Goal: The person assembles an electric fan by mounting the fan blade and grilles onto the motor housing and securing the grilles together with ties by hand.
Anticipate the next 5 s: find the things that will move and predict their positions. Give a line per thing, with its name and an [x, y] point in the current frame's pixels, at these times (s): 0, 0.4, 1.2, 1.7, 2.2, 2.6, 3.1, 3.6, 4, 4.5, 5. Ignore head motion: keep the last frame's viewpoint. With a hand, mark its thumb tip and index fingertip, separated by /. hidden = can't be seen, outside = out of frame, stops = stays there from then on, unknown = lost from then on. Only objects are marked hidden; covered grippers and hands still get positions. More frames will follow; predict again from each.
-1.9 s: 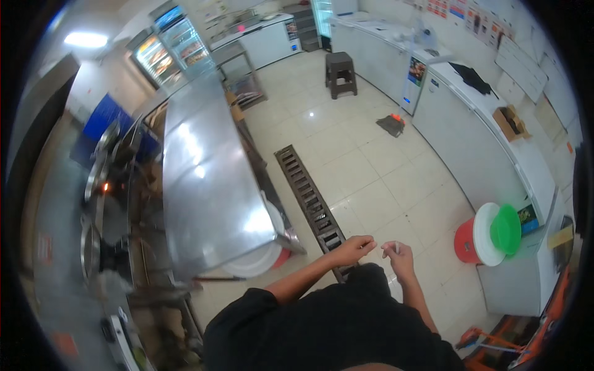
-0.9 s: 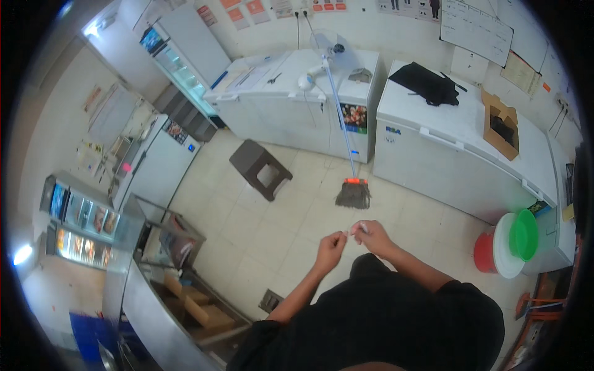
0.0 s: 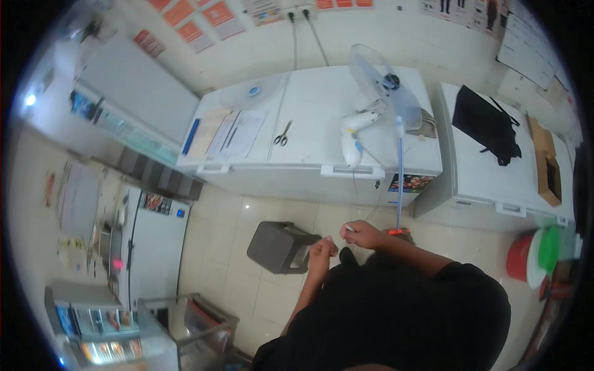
white electric fan with translucent blades and rear grille: [388, 86] [392, 89] [400, 98] [377, 85] [333, 82] [324, 92] [312, 92] [308, 87] [309, 88] [309, 88] [316, 106]
white wire front grille with blue center cap: [253, 91] [253, 91] [256, 88] [246, 79] [214, 75] [225, 85] [246, 84] [294, 86] [297, 96] [287, 86] [289, 100]
small bunch of white ties: [349, 228] [389, 143] [362, 110] [347, 94] hidden hidden hidden [319, 91] [321, 87] [318, 86] [336, 93]
left hand: [330, 235]/[330, 249] [312, 158]/[312, 167] [264, 115]/[263, 108] [243, 98]/[242, 94] [178, 109]/[178, 108] [199, 121]/[200, 119] [227, 120]/[232, 117] [262, 115]/[266, 113] [269, 123]/[280, 125] [275, 117]/[281, 123] [273, 116]/[282, 120]
right hand: [343, 231]/[343, 235] [378, 138]/[384, 148] [385, 92]/[395, 90] [345, 90]/[349, 87] [300, 112]/[297, 108] [290, 127]/[290, 125] [282, 131]/[283, 129] [312, 82]/[316, 92] [312, 84]/[316, 89] [316, 87]/[317, 85] [326, 92]/[327, 98]

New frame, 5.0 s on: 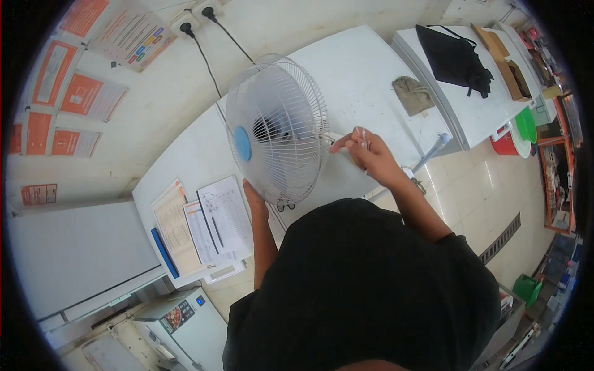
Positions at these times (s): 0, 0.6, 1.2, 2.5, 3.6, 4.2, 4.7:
small bunch of white ties: [361, 137] [378, 125] [389, 118] hidden hidden hidden hidden
thin white tie: hidden hidden hidden [335, 153] [327, 152] [326, 156] [321, 159]
left hand: [243, 179]/[250, 172] [239, 182]/[244, 179] [233, 188]/[223, 186] [308, 169]/[307, 159] [308, 166]/[307, 158] [316, 162]/[316, 157] [314, 161]/[310, 155]
right hand: [346, 143]/[347, 147] [377, 117]/[380, 118] [378, 112]/[378, 111] [343, 151]/[344, 150] [332, 148]/[330, 148] [334, 154]/[333, 150] [328, 159]/[327, 153]

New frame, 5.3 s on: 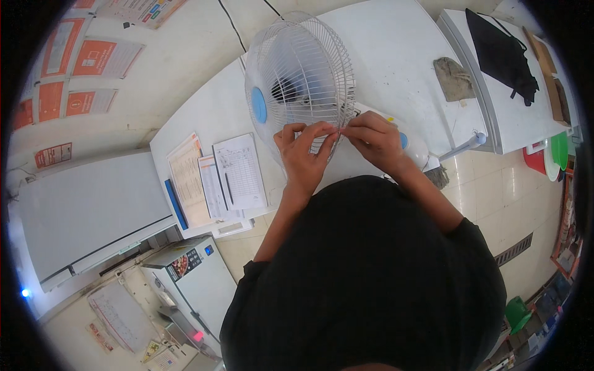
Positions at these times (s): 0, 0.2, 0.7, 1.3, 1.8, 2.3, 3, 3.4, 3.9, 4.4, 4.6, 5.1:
white wire front grille with blue center cap: [259, 106] [258, 105] [258, 105] [259, 106] [258, 106] [258, 105] [259, 106] [259, 106] [259, 106] [259, 106] [259, 106] [267, 97]
left hand: [332, 133]/[327, 122] [333, 132]/[328, 122] [333, 132]/[326, 121] [337, 136]/[330, 111] [329, 136]/[320, 123] [330, 135]/[328, 130] [337, 140]/[341, 136] [326, 143]/[326, 136] [287, 168]/[278, 158] [265, 174]/[262, 168] [259, 164]/[264, 159] [268, 128]/[291, 122]
right hand: [348, 134]/[344, 129] [349, 135]/[345, 130] [349, 133]/[345, 128] [345, 137]/[342, 129] [345, 136]/[344, 132] [343, 134]/[343, 128] [342, 129]/[351, 120] [374, 115]/[375, 105] [420, 113]/[421, 112] [427, 101]/[427, 96] [413, 90]/[410, 83] [286, 22]/[328, 15]

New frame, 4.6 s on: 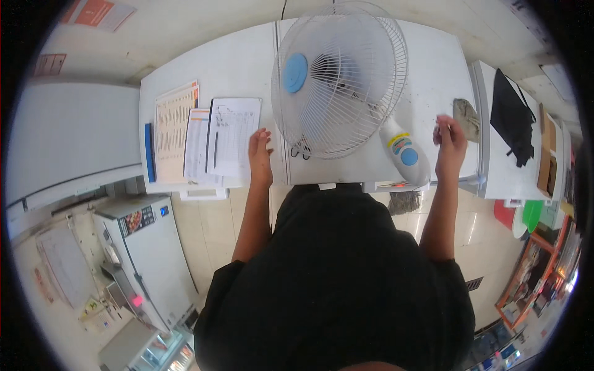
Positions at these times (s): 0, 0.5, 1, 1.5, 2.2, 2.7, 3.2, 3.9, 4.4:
white electric fan with translucent blades and rear grille: [341, 82] [345, 84] [343, 89] [320, 86] [382, 110] [402, 117] [427, 120] [476, 115] [476, 115]
white wire front grille with blue center cap: [295, 73] [302, 69] [309, 74] [321, 73] [411, 117] [414, 128] [422, 134] [438, 135] [438, 135]
left hand: [262, 132]/[267, 130] [279, 101]/[303, 103] [282, 98]/[298, 97] [233, 78]/[228, 66] [380, 47]/[352, 16] [398, 65]/[367, 32] [403, 71]/[368, 34] [385, 44]/[383, 32] [448, 142]/[463, 133]
right hand: [441, 118]/[440, 111] [358, 9]/[390, 22] [381, 23]/[398, 26] [446, 71]/[441, 59] [416, 152]/[404, 140] [404, 157]/[400, 154] [406, 163]/[401, 167] [425, 178]/[421, 178] [462, 163]/[460, 156]

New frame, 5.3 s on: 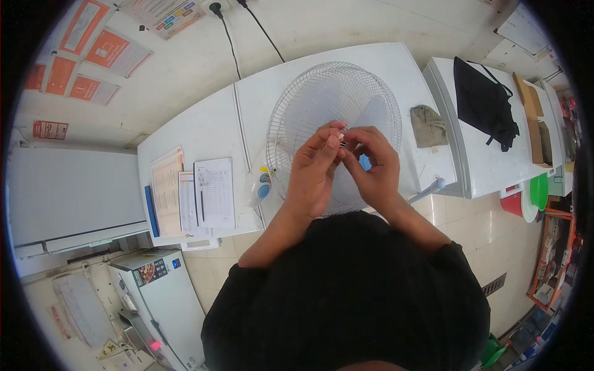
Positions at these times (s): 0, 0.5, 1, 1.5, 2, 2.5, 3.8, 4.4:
white electric fan with translucent blades and rear grille: [329, 130] [329, 130] [329, 130] [329, 130] [318, 145] [317, 143] [321, 152] [308, 155]
white wire front grille with blue center cap: [365, 160] [365, 160] [365, 160] [365, 160] [370, 153] [369, 151] [354, 180] [341, 181]
thin white tie: [342, 138] [336, 142] [335, 134] [311, 99] hidden hidden [283, 104] [285, 101]
left hand: [330, 135]/[340, 132] [326, 136]/[337, 129] [322, 127]/[322, 120] [307, 97]/[305, 92] [286, 82]/[288, 82] [291, 77]/[290, 83] [280, 106]/[289, 97] [280, 103]/[290, 96]
right hand: [342, 150]/[343, 134] [337, 149]/[338, 142] [348, 139]/[350, 133] [338, 97]/[343, 97] [331, 77]/[340, 76] [324, 78]/[331, 77] [395, 92]/[391, 93] [338, 80]/[339, 78]

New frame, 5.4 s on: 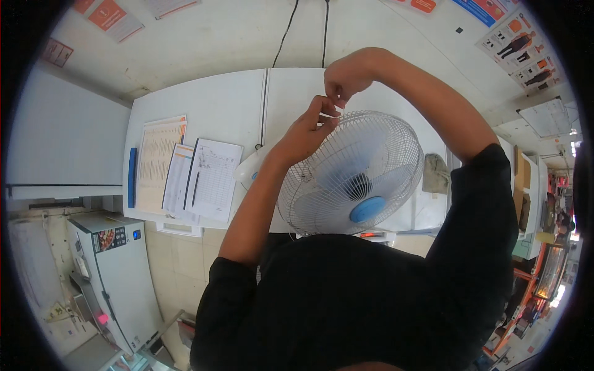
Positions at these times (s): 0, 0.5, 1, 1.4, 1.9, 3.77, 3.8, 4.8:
left hand: [335, 118]/[333, 107] [335, 120]/[340, 111] [332, 123]/[336, 115] [332, 123]/[332, 107] [338, 125]/[340, 114] [337, 115]/[336, 107] [336, 114]/[335, 106] [334, 106]/[343, 103]
right hand: [345, 99]/[345, 101] [342, 108]/[339, 109] [342, 104]/[336, 105] [338, 105]/[332, 104] [337, 112]/[334, 114] [327, 103]/[321, 106] [328, 104]/[322, 108] [332, 109]/[326, 114]

